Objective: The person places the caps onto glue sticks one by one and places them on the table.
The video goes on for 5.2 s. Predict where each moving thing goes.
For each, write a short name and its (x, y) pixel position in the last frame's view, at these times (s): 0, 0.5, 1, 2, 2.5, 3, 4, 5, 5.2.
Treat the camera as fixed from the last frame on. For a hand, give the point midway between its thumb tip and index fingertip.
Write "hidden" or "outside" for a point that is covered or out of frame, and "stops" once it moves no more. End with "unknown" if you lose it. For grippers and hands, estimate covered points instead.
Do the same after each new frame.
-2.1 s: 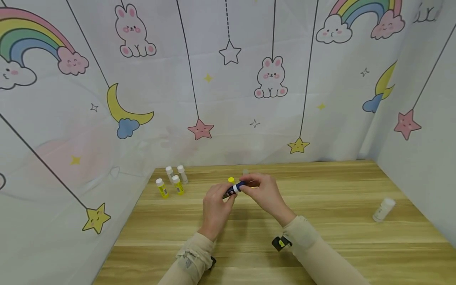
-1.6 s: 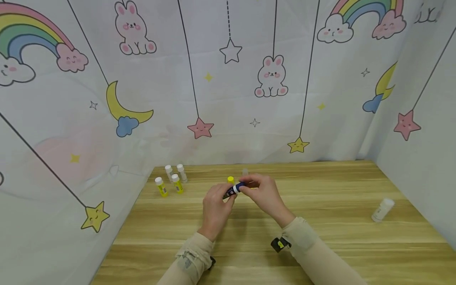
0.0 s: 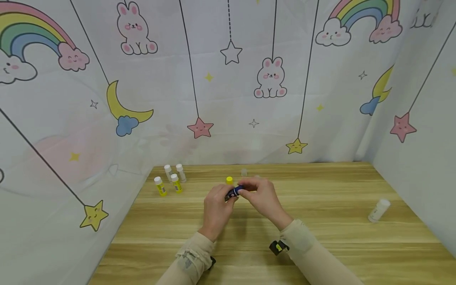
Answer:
dark blue glue stick: (232, 194) (232, 195) (238, 194) (246, 191) (261, 197) (274, 200) (299, 205) (329, 210) (336, 212)
dark blue cap: (239, 189) (240, 190) (242, 192) (256, 186) (270, 189) (282, 192) (308, 196) (338, 200) (345, 201)
left hand: (233, 191) (233, 191) (235, 193) (242, 188) (224, 179) (208, 174) (190, 171) (180, 170) (178, 170)
right hand: (233, 187) (234, 188) (237, 188) (250, 183) (263, 187) (274, 190) (299, 194) (326, 199) (333, 201)

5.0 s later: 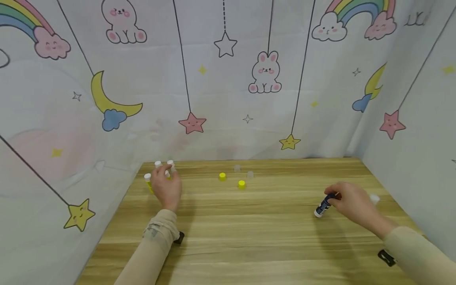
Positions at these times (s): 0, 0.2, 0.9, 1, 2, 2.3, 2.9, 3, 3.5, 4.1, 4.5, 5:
dark blue glue stick: (323, 207) (330, 209) (346, 209) (347, 209) (352, 208) stops
dark blue cap: (332, 197) (338, 198) (354, 197) (355, 198) (359, 198) (358, 198) hidden hidden hidden hidden (357, 200) (357, 200)
yellow glue stick: (168, 175) (168, 175) (168, 175) (168, 175) (169, 176) (170, 175) (172, 173) (172, 172) (176, 171) (180, 170) (183, 171) (185, 172)
left hand: (171, 168) (169, 168) (166, 171) (165, 171) (167, 176) (168, 176) (171, 174) (171, 173) (174, 171) (180, 169) (183, 169) (186, 170)
right hand: (320, 197) (327, 198) (341, 199) (342, 198) (346, 197) (346, 196) (347, 189) (346, 187) (333, 177) (306, 173) (292, 171) (277, 171)

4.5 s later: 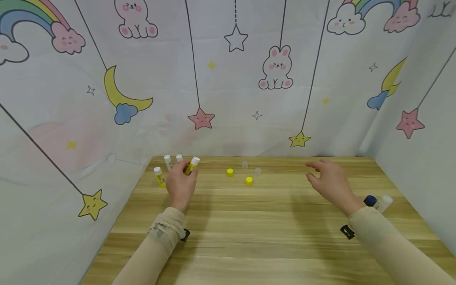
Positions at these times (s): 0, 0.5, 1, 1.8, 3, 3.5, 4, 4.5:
yellow glue stick: (192, 166) (194, 167) (200, 166) (206, 166) (209, 168) (210, 170) stops
left hand: (192, 164) (195, 165) (200, 164) (206, 164) (209, 166) (209, 167) stops
right hand: (301, 169) (286, 169) (273, 169) (256, 172) (240, 178) stops

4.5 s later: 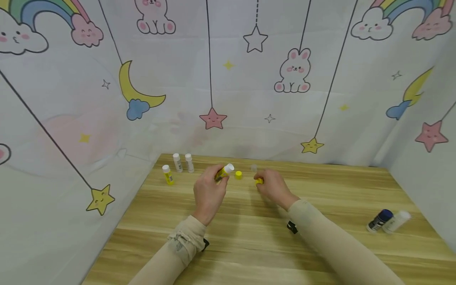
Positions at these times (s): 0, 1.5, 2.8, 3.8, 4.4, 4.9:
yellow glue stick: (224, 173) (231, 174) (237, 175) (241, 177) (244, 178) (245, 180)
yellow cap: (259, 181) (267, 173) (269, 171) (266, 169) (260, 171) (258, 173)
left hand: (223, 171) (230, 172) (235, 173) (240, 176) (243, 177) (244, 178)
right hand: (251, 181) (259, 173) (262, 169) (260, 166) (256, 169) (253, 170)

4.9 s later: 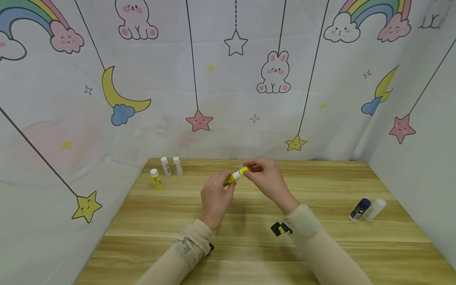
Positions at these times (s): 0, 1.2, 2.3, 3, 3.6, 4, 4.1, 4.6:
yellow glue stick: (232, 179) (233, 180) (233, 181) (234, 181) (235, 182) (236, 182) (236, 182) (240, 183)
yellow cap: (244, 171) (243, 173) (243, 174) (243, 176) (242, 177) (241, 179) stops

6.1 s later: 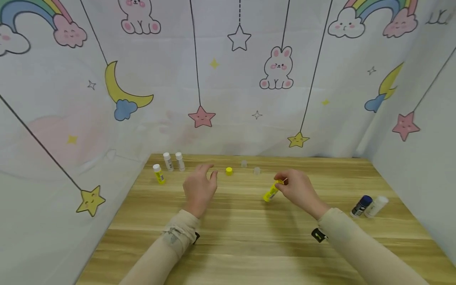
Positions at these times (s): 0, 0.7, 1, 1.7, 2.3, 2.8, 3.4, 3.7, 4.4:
yellow glue stick: (271, 192) (288, 197) (298, 199) (316, 205) (328, 206) (337, 207) (344, 208) stops
yellow cap: (279, 183) (295, 187) (305, 189) (323, 194) (335, 195) (344, 196) (351, 197) (351, 197) hidden
left hand: (213, 168) (194, 165) (183, 163) (170, 163) (162, 164) (160, 164) (156, 164) (158, 170) (158, 171)
right hand: (270, 183) (285, 186) (295, 188) (312, 194) (323, 195) (331, 196) (338, 198) (338, 198) (338, 186)

